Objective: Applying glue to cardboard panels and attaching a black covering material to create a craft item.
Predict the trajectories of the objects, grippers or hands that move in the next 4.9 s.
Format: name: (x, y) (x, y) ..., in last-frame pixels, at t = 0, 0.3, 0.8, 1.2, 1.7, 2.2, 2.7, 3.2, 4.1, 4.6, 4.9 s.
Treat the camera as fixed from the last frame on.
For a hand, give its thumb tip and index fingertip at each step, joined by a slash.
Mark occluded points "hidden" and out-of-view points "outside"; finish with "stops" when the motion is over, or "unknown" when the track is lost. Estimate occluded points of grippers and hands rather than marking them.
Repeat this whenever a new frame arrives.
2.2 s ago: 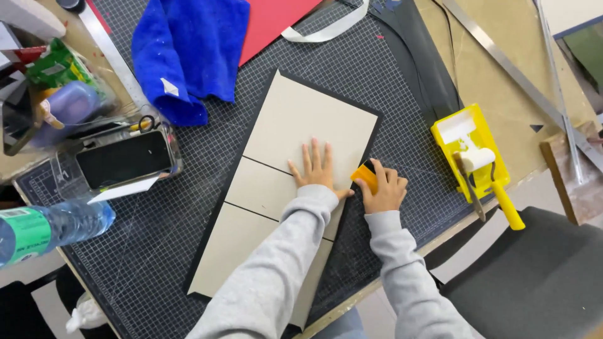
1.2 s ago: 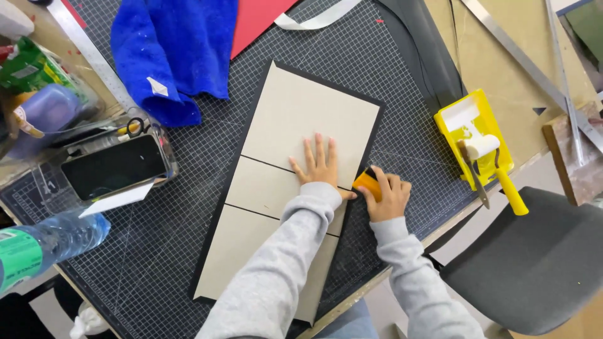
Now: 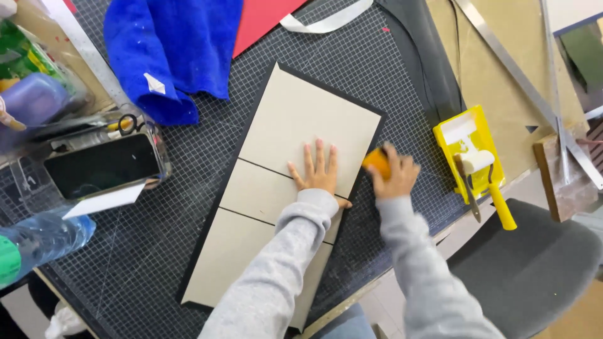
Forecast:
orange plastic scraper: (377, 162) (385, 127) (364, 179) (354, 195) (350, 213) (357, 200) (350, 221) (341, 239) (333, 242) (379, 236) (349, 219)
left hand: (349, 207)/(334, 147) (350, 209)/(334, 149) (347, 231)/(309, 181) (343, 230)/(310, 182) (342, 228)/(315, 181) (336, 250)/(312, 196) (332, 252)/(314, 197) (326, 255)/(311, 199) (326, 254)/(311, 198) (338, 250)/(314, 199) (329, 238)/(314, 197)
right hand: (366, 164)/(385, 144) (372, 133)/(394, 109) (354, 176)/(368, 153) (345, 198)/(355, 179) (341, 212)/(353, 189) (345, 207)/(359, 186) (344, 224)/(354, 203) (336, 234)/(348, 215) (334, 244)/(339, 232) (356, 235)/(380, 218) (344, 219)/(357, 196)

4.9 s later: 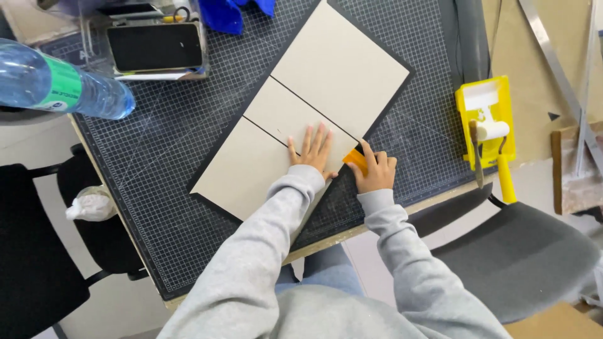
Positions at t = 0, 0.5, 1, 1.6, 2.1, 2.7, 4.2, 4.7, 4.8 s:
orange plastic scraper: (356, 160) (372, 147) (351, 168) (367, 149) (331, 195) (338, 181) (313, 209) (297, 240) (298, 239)
left hand: (334, 174)/(329, 132) (324, 165)/(327, 133) (324, 165)/(326, 133) (311, 179)/(293, 148) (313, 211)/(294, 158) (308, 214)/(297, 164) (286, 247)/(286, 193) (281, 246)/(288, 193) (279, 246)/(288, 193)
right hand: (352, 160)/(368, 138) (363, 148)/(381, 127) (345, 166)/(359, 145) (353, 151)/(374, 130) (324, 193)/(341, 176) (330, 183)/(346, 168) (304, 217)/(318, 202) (294, 236)/(306, 221) (292, 239)/(305, 225)

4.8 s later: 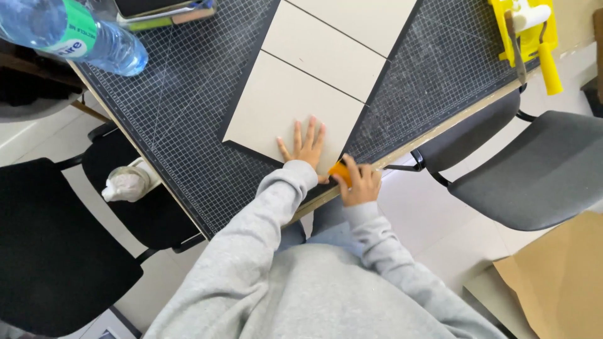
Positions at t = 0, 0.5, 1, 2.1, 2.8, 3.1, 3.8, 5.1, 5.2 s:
orange plastic scraper: (340, 172) (339, 183) (336, 177) (340, 185) (343, 168) (367, 177) (370, 214) (369, 218) (377, 219)
three-panel cardboard cover with black edging: (324, 53) (324, 53) (324, 53) (324, 53) (324, 53) (321, 57) (345, 88) stops
left hand: (323, 182)/(323, 127) (315, 181)/(322, 127) (313, 178)/(320, 128) (319, 186)/(328, 132) (306, 184)/(326, 131) (315, 193)/(326, 141) (316, 195)/(279, 162) (341, 208)/(359, 188) (363, 205)/(376, 203)
right hand: (333, 175)/(345, 157) (330, 184)/(344, 165) (327, 185)/(343, 164) (333, 186)/(346, 166) (333, 173)/(350, 153) (358, 175)/(377, 160) (372, 203)/(358, 204) (382, 207)/(366, 213) (390, 206)/(374, 210)

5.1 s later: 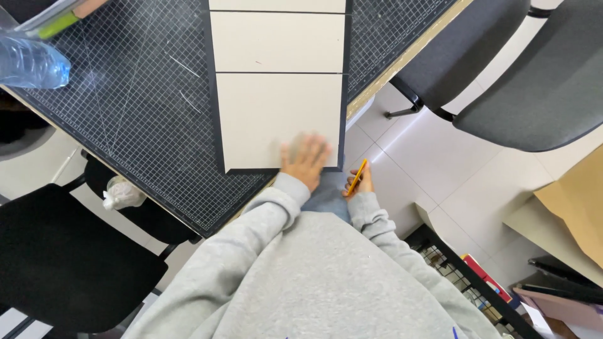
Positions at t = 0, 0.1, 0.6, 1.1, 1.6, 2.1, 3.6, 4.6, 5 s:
orange plastic scraper: (357, 177) (365, 176) (334, 124) (302, 140) (301, 147) (333, 67) outside outside outside
three-panel cardboard cover with black edging: (279, 42) (280, 44) (256, 18) (258, 15) stops
left hand: (320, 173)/(331, 148) (340, 165)/(352, 160) (298, 165)/(282, 127) (291, 168)/(269, 113) (291, 164)/(267, 112) (297, 153)/(265, 108) (299, 86)/(287, 62) (236, 120)/(197, 122) (215, 103)/(176, 110)
right hand: (369, 163)/(354, 173) (377, 160)/(361, 168) (320, 136)/(336, 109) (298, 148)/(301, 124) (296, 150)/(300, 127) (330, 73)/(340, 46) outside outside outside

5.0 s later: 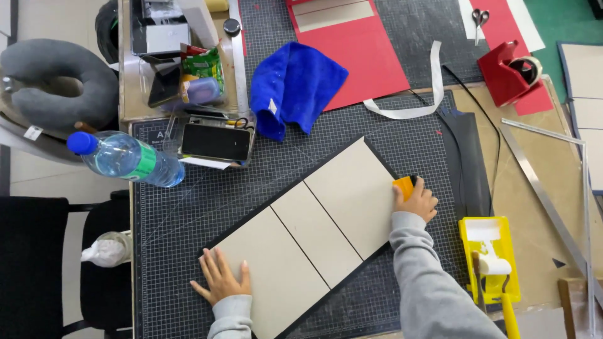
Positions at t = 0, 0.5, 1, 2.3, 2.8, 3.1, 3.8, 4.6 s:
orange plastic scraper: (405, 186) (407, 204) (416, 233) (337, 189) (291, 217) (338, 209) (430, 232) (438, 239)
left hand: (245, 265)/(215, 250) (244, 264)/(218, 248) (322, 289)/(312, 261) (253, 270)/(234, 249) (252, 268)/(227, 249) (258, 271)/(228, 248) (230, 258)/(207, 235) (253, 224)/(255, 216)
right hand: (390, 190)/(415, 181) (393, 203)/(423, 196) (401, 233)/(420, 221) (331, 189)/(349, 177) (288, 222)/(303, 204) (335, 207)/(355, 194) (424, 229)/(443, 221) (400, 257)/(408, 240)

